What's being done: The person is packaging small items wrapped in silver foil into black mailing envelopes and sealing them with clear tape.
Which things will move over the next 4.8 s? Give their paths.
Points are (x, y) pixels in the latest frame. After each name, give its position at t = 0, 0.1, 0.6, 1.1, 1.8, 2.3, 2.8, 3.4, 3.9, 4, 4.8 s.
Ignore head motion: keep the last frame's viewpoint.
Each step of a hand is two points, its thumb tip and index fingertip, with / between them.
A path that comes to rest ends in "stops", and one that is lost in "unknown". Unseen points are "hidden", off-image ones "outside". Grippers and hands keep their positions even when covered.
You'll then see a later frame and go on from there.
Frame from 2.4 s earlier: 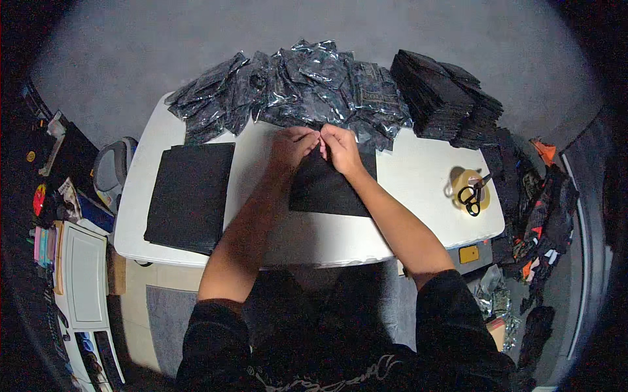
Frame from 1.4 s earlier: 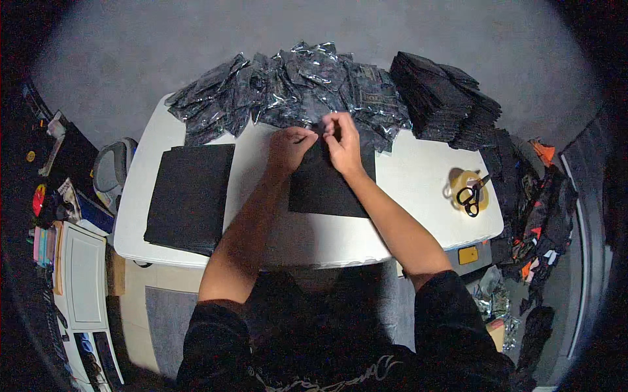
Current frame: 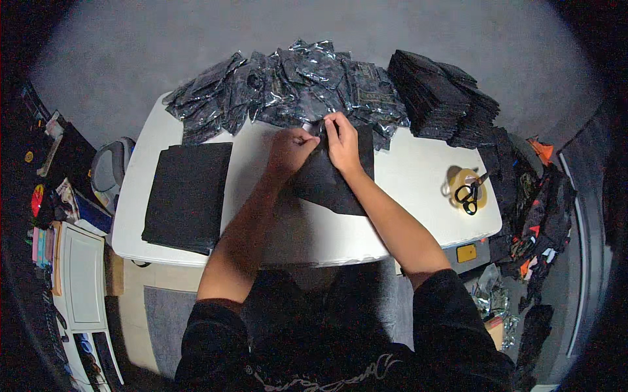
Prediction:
left hand: (317, 139)/(312, 143) (310, 130)/(313, 137) (309, 130)/(312, 129) (314, 134)/(313, 136) (311, 133)/(313, 133) (310, 133)/(311, 134) (310, 130)/(314, 132) (312, 133)/(313, 138) (311, 135)/(312, 137) (310, 136)/(312, 138) (302, 135)/(297, 134)
right hand: (328, 120)/(327, 121) (329, 120)/(328, 120) (325, 121)/(324, 121) (324, 123)/(323, 121) (324, 123)/(322, 122) (322, 122)/(324, 118) (318, 133)/(317, 139) (319, 137)/(316, 144) (317, 138)/(314, 145) (317, 138)/(314, 145) (322, 138)/(323, 140)

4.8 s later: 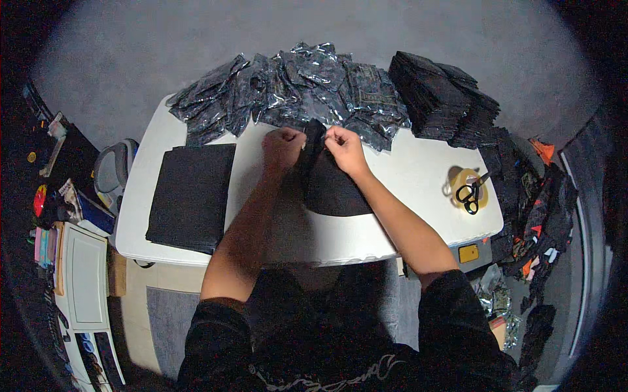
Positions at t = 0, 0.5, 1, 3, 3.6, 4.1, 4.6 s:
black mailing envelope: (334, 178) (329, 181) (329, 178) (375, 155) (367, 164) (377, 160) (372, 165)
silver foil packet: (317, 106) (317, 106) (317, 106) (317, 106) (317, 106) (324, 100) (295, 88)
left hand: (304, 137)/(299, 135) (304, 138)/(299, 137) (302, 132)/(292, 140) (310, 169)/(299, 148) (318, 136)/(313, 143) (336, 88)/(333, 105) (288, 81)/(290, 90)
right hand: (325, 139)/(325, 142) (328, 139)/(327, 146) (327, 132)/(329, 135) (397, 103)/(410, 116) (386, 135)/(397, 142) (404, 130)/(414, 141) (395, 134)/(406, 142)

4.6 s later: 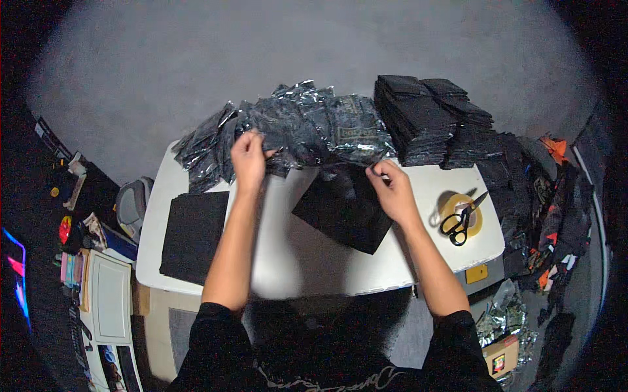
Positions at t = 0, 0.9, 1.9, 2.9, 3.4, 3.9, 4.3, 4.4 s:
black mailing envelope: (345, 206) (331, 218) (323, 219) (316, 221) (327, 225) (311, 219) (313, 218) (317, 218)
silver foil packet: (272, 137) (286, 209) (284, 217) (281, 220) (305, 236) hidden hidden hidden
left hand: (261, 135)/(264, 143) (298, 216)/(280, 189) (295, 222)/(281, 197) (298, 224)/(272, 197) (292, 223)/(290, 213) (312, 196)/(321, 193) (342, 179)/(351, 177) (354, 172)/(364, 170)
right hand: (367, 172)/(379, 178) (344, 184)/(353, 186) (336, 190)/(345, 191) (333, 191)/(343, 194) (309, 210)/(316, 209) (282, 239)/(275, 215) (283, 241)/(281, 227) (286, 241)/(285, 228)

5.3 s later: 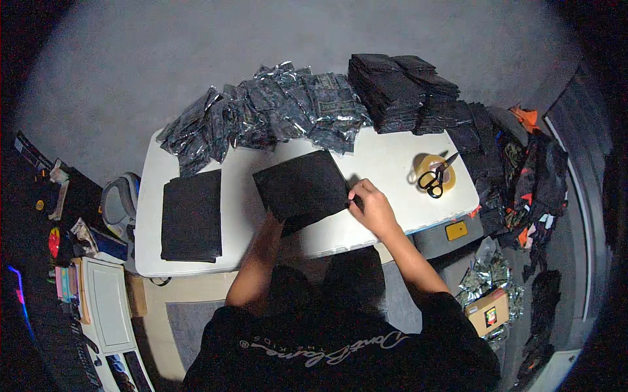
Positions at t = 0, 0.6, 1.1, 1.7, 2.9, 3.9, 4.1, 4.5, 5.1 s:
black mailing envelope: (302, 187) (294, 191) (316, 186) (309, 189) (299, 192) (305, 195) stops
left hand: (382, 106)/(393, 105) (421, 80)/(434, 82) (436, 84)/(453, 87) (271, 211)/(270, 199) (277, 222)/(268, 199) (298, 239)/(297, 221) (304, 238)/(303, 221) (298, 236)/(295, 227) (313, 231)/(315, 213)
right hand: (353, 203)/(354, 196) (348, 211)/(350, 204) (344, 212)/(347, 204) (355, 216)/(357, 203) (351, 211)/(353, 194) (358, 217)/(355, 211) (355, 219)/(352, 207) (370, 220)/(386, 222) (355, 214)/(350, 209)

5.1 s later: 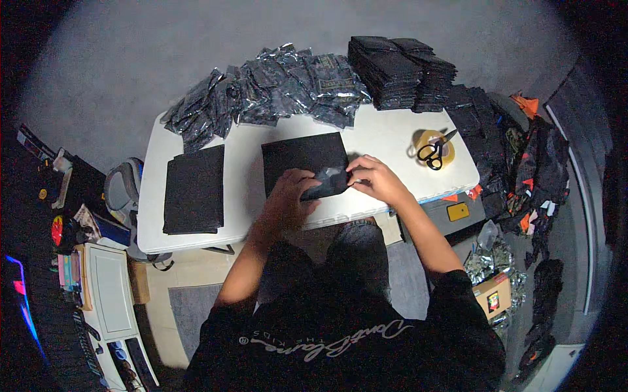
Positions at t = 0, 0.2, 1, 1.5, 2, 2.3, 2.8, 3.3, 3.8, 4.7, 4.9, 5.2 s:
black mailing envelope: (305, 168) (303, 166) (294, 141) (288, 156) (286, 150) (285, 143) (296, 140) (297, 156) (301, 141) (312, 140) (316, 138) (302, 142)
left hand: (315, 202)/(316, 183) (322, 193)/(324, 169) (266, 131)/(261, 127) (259, 124)/(256, 122) (263, 114)/(263, 111) (262, 111)/(262, 107) (262, 119)/(263, 115) (301, 127)/(294, 123) (264, 152)/(253, 129) (273, 133)/(267, 118) (306, 127)/(300, 114) (291, 123)/(291, 113)
right hand: (356, 186)/(352, 181) (350, 176)/(350, 172) (350, 122)/(350, 124) (326, 159)/(329, 159) (335, 154)/(339, 156) (333, 153)/(336, 148) (345, 125)/(345, 128) (329, 150)/(328, 130) (324, 128)/(322, 123) (333, 116)/(333, 114) (318, 120)/(323, 116) (355, 141)/(361, 114)

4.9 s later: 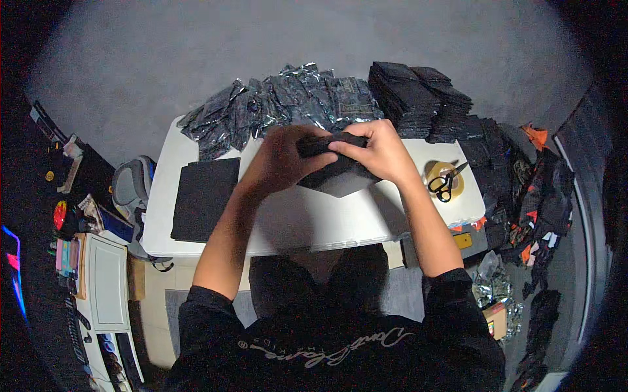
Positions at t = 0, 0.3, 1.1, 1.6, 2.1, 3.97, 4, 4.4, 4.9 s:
black mailing envelope: (336, 165) (321, 166) (314, 143) (303, 186) (303, 188) (305, 193) (305, 193) stops
left hand: (328, 154)/(323, 139) (313, 147)/(314, 137) (275, 137)/(269, 139) (250, 197)/(253, 189) (330, 193)/(331, 172) (327, 187)/(315, 162) (322, 185)/(309, 161) (330, 184)/(319, 158) (327, 194)/(319, 168)
right hand: (339, 147)/(344, 143) (371, 169)/(379, 143) (355, 139)/(361, 147) (359, 204)/(358, 197) (352, 168)/(350, 162) (330, 186)/(333, 165) (331, 186)/(334, 165) (327, 184)/(330, 162) (337, 194)/(335, 173)

